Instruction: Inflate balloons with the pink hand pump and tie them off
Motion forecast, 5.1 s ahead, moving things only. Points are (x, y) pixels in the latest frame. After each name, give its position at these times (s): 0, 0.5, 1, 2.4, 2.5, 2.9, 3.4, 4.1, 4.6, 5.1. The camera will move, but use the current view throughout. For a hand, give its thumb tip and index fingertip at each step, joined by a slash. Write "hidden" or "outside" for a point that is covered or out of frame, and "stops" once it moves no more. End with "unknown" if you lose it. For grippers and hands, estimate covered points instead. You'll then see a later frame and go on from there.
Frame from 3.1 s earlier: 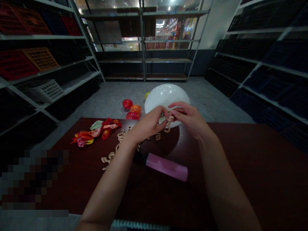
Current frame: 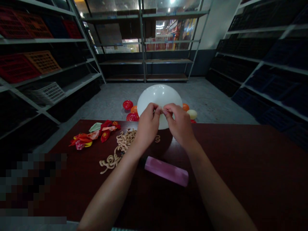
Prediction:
white balloon: (160, 100) (164, 102) (163, 101) (165, 83) (166, 84) (162, 86) (157, 87) (162, 92) (160, 88) (173, 79)
short piece of beige string: (161, 111) (159, 112) (159, 109) (154, 109) (155, 105) (158, 110) (148, 112) (157, 109) (157, 108) (164, 95)
left hand: (161, 108)/(161, 112) (159, 106)/(159, 115) (159, 104)/(158, 107) (148, 95)/(145, 100) (158, 99)/(153, 100) (155, 97)/(160, 107) (127, 89)/(138, 104) (148, 94)/(150, 101) (144, 95)/(149, 102) (159, 87)/(162, 90)
right hand: (163, 110)/(161, 114) (160, 112)/(157, 115) (159, 109)/(159, 113) (162, 112)/(158, 114) (162, 111)/(160, 113) (163, 112)/(161, 118) (159, 117)/(155, 122) (165, 111)/(160, 113) (169, 111)/(165, 114) (193, 100)/(188, 102)

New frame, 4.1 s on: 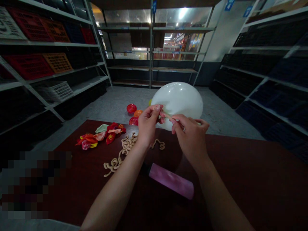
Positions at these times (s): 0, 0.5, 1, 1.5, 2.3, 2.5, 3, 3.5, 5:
white balloon: (177, 103) (174, 98) (188, 91) (165, 161) (165, 161) (165, 161) (165, 161) (165, 161) hidden
pink hand pump: (168, 180) (168, 180) (168, 180) (168, 180) (157, 175) (158, 175) (169, 174) (189, 181) (182, 188)
red balloon with gold print: (111, 138) (111, 138) (111, 138) (111, 138) (111, 138) (111, 138) (111, 138) (111, 138) (123, 139)
short piece of beige string: (167, 116) (167, 116) (173, 103) hidden hidden hidden hidden hidden hidden
left hand: (160, 102)/(161, 108) (156, 102)/(159, 109) (169, 95)/(171, 99) (165, 94)/(167, 92) (122, 156)/(125, 150) (124, 162)/(124, 152) (132, 168)/(131, 164) (125, 161)/(127, 156) (119, 134)/(119, 136)
right hand: (175, 119)/(169, 120) (178, 119)/(173, 122) (202, 111)/(196, 112) (215, 110)/(206, 112) (164, 180)/(166, 165) (166, 179)/(167, 165) (169, 180)/(175, 164) (190, 177)/(181, 172) (182, 184)/(178, 175)

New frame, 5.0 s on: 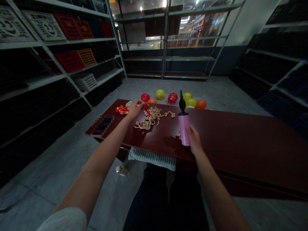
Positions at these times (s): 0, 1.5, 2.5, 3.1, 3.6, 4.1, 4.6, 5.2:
pink hand pump: (184, 126) (182, 131) (177, 136) (178, 135) (177, 136) (177, 136) (169, 137) (171, 125)
red balloon with gold print: (146, 108) (174, 129) (154, 101) (158, 105) (159, 108) (156, 108) (146, 111) (119, 104)
left hand: (144, 103)/(144, 105) (176, 122)/(177, 126) (158, 100)/(157, 99) (163, 105)/(162, 105) (164, 110)/(167, 108) (165, 106)/(171, 109) (157, 103)/(160, 110) (132, 99)/(133, 104)
right hand: (184, 127)/(183, 128) (182, 133)/(176, 132) (179, 138)/(173, 135) (180, 137)/(172, 134) (179, 137)/(173, 135) (179, 139)/(171, 134) (166, 144)/(165, 132) (176, 130)/(175, 123)

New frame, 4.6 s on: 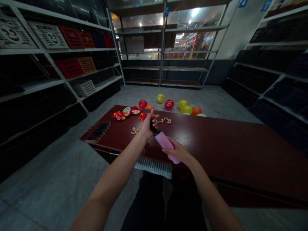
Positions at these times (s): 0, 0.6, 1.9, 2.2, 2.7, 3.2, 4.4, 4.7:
pink hand pump: (165, 143) (167, 131) (166, 131) (166, 130) (170, 128) (166, 131) stops
red balloon with gold print: (143, 117) (116, 109) (126, 103) (122, 98) (143, 100) (128, 105) (136, 105) (119, 97)
left hand: (153, 109)/(156, 116) (130, 105)/(130, 110) (139, 104)/(139, 108) (134, 93)/(134, 105) (155, 99)/(154, 109) (140, 102)/(141, 111) (147, 105)/(149, 111) (131, 96)/(133, 103)
right hand: (162, 150)/(161, 138) (172, 136)/(171, 129) (171, 136)/(171, 129) (172, 135)/(170, 129) (174, 135)/(175, 127) (171, 136)/(170, 129) stops

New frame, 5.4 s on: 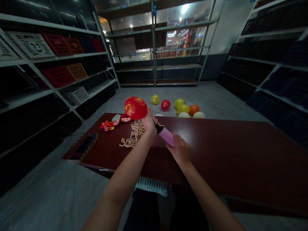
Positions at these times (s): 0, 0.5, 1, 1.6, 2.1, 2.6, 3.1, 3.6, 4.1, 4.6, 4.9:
pink hand pump: (166, 135) (160, 140) (163, 140) (161, 139) (160, 144) (145, 172) (148, 182) (155, 188) (153, 172) (160, 174) (162, 150)
red balloon with gold print: (136, 108) (114, 111) (100, 107) (121, 116) (76, 120) (112, 120) (121, 118) (119, 123) (132, 119) (104, 115) (93, 120)
left hand: (148, 109)/(150, 117) (131, 111)/(131, 118) (114, 99)/(121, 113) (134, 112)/(138, 122) (94, 112)/(98, 121) (130, 121)/(123, 132) (135, 119)/(128, 126) (134, 122)/(126, 130) (146, 121)/(138, 129) (121, 114)/(118, 121) (111, 115)/(112, 121)
right hand: (170, 142)/(171, 134) (165, 144)/(165, 137) (167, 144)/(167, 137) (166, 144)/(166, 137) (165, 152)/(165, 140) (139, 172)/(140, 170) (149, 182)/(144, 164) (159, 176)/(146, 182) (156, 166)/(147, 162) (157, 185)/(155, 154) (168, 159)/(163, 141)

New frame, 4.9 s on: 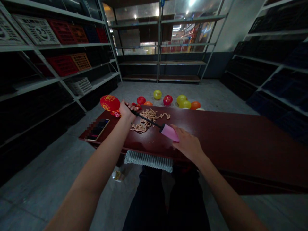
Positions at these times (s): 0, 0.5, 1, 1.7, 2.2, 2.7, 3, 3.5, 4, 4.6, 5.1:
pink hand pump: (170, 133) (167, 125) (165, 124) (169, 124) (163, 125) (169, 125) (164, 117) (172, 117) (184, 118) (169, 110) (178, 117)
red balloon with gold print: (110, 103) (130, 108) (120, 102) (134, 108) (124, 111) (122, 106) (133, 93) (118, 91) (119, 89) (124, 95) (108, 96)
left hand: (125, 101)/(127, 105) (144, 105)/(147, 111) (137, 101)/(137, 106) (147, 105)/(151, 111) (137, 106)/(139, 111) (132, 96)/(137, 107) (143, 87)/(148, 100) (133, 89)/(134, 96) (132, 83)/(139, 94) (137, 85)/(141, 97) (119, 85)/(126, 98)
right hand: (175, 140)/(171, 125) (170, 129)/(171, 120) (169, 127)/(170, 121) (172, 127)/(174, 121) (168, 129)/(168, 122) (172, 129)/(173, 122) (165, 124)/(168, 118) (178, 122)/(176, 116) (187, 122)/(185, 115) (174, 114)/(175, 106) (183, 121)/(182, 113)

